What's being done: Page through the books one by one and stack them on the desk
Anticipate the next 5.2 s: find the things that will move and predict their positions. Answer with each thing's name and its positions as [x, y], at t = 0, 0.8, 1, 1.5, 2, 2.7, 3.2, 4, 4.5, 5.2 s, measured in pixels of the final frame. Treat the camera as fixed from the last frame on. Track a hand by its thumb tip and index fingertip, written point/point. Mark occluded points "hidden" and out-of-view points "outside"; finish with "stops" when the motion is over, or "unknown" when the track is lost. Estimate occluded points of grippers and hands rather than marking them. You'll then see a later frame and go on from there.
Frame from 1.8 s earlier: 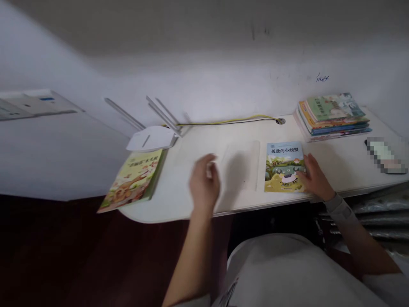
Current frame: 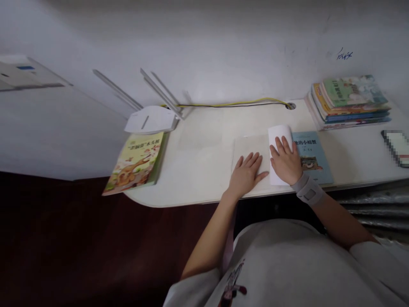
blue picture book: [302, 159] [296, 157] [296, 158] [298, 158] [298, 159] [293, 161] stops
left hand: [267, 173]/[262, 157] [269, 171]/[263, 156] [269, 171]/[261, 155] [270, 170]/[258, 155] [261, 165]/[262, 161] [266, 168]/[261, 158] [269, 174]/[262, 157] [230, 168]/[236, 160] [246, 173]/[253, 173] [249, 186]/[263, 184]
right hand: [272, 158]/[268, 146] [268, 149]/[266, 135] [269, 145]/[269, 133] [272, 146]/[274, 138] [271, 147]/[274, 140] [274, 181]/[267, 160] [280, 186]/[274, 171] [279, 162]/[275, 146] stops

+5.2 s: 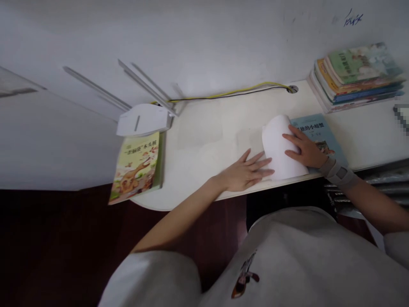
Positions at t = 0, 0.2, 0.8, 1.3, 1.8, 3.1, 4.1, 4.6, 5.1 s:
blue picture book: [303, 147] [303, 146] [302, 146] [300, 146] [301, 148] [296, 149] [316, 145] [317, 138] [306, 135]
clear plastic book cover: [251, 149] [250, 148] [249, 155] [249, 155] [249, 155] [244, 157] [298, 129] [354, 115] [337, 129]
left hand: [259, 178]/[273, 175] [254, 179]/[271, 182] [259, 181]/[267, 174] [288, 180]/[294, 167] [291, 181]/[295, 168] [247, 179]/[243, 161] [285, 127]/[302, 125] [334, 132]/[328, 113] [341, 148]/[327, 124]
right hand: [287, 151]/[280, 135] [286, 151]/[280, 136] [279, 152]/[275, 138] [276, 134]/[271, 124] [274, 134]/[271, 130] [272, 170]/[269, 149] [309, 141]/[296, 128] unknown

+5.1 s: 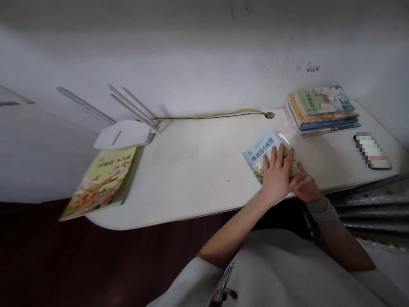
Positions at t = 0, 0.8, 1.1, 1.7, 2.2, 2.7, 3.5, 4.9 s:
blue picture book: [272, 160] [280, 171] [274, 174] [256, 162] [259, 163] stops
clear plastic book cover: [285, 159] [288, 166] [276, 166] [256, 153] [260, 156] [261, 161] [257, 160] [259, 158]
left hand: [302, 174]/[291, 150] [273, 158]/[266, 143] [256, 160]/[249, 155] [230, 142]/[231, 144] [254, 163]/[251, 149] [246, 163]/[240, 153] [231, 149]/[228, 143] [227, 151]/[224, 141]
right hand: [304, 161]/[286, 155] [306, 164]/[309, 167] [299, 151]/[299, 152] [272, 139]/[272, 139] [272, 139]/[270, 132] [272, 154]/[274, 144] [281, 140]/[280, 139] [274, 140]/[275, 133]

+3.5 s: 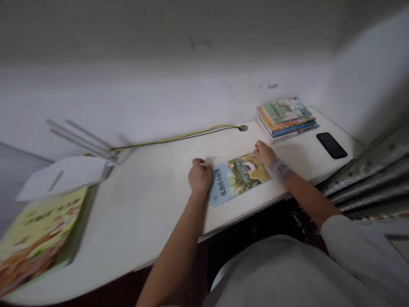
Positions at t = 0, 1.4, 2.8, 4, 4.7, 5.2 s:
blue picture book: [239, 177] [237, 177] [236, 177] [227, 177] [233, 178] [234, 179]
clear plastic book cover: [238, 173] [235, 171] [236, 176] [227, 175] [233, 176] [233, 178]
left hand: [208, 167]/[204, 162] [205, 169]/[199, 161] [229, 174]/[222, 164] [208, 171]/[209, 159] [211, 168]/[207, 169] [212, 170]/[208, 172]
right hand: [256, 149]/[255, 148] [250, 151]/[250, 144] [242, 169]/[240, 158] [247, 158]/[244, 152] [248, 153]/[251, 154] [245, 167]/[242, 162]

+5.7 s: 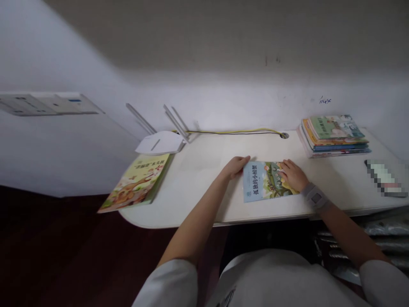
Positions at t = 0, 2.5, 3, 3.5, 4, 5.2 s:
blue picture book: [270, 180] [337, 125] stops
yellow-green picture book: [138, 182] [138, 182] [138, 182] [138, 182] [138, 182] [124, 162]
clear plastic book cover: [270, 179] [337, 125] stops
clear plastic book cover: [201, 155] [229, 151] [253, 164] [267, 179] [260, 181] [268, 182]
right hand: [279, 173]/[277, 166] [281, 180]/[282, 164] [291, 180]/[281, 171] [278, 200]/[277, 185] [271, 198]/[270, 183] [270, 199]/[271, 185]

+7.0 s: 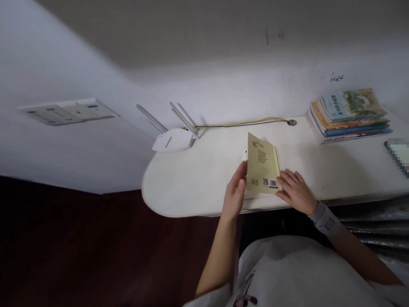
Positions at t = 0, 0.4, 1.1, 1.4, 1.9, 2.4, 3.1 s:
yellow-green picture book: [263, 165] [269, 168] [267, 171] [270, 173] [271, 172] [270, 173] [275, 170]
clear plastic book cover: [281, 171] [281, 171] [310, 157] [311, 157] [311, 156] [312, 157] [315, 155]
right hand: [277, 193]/[276, 180] [299, 178]/[301, 165] [311, 174]/[307, 164] [311, 174]/[308, 162] [309, 175]/[307, 164] [307, 175]/[307, 164] [300, 176]/[301, 163]

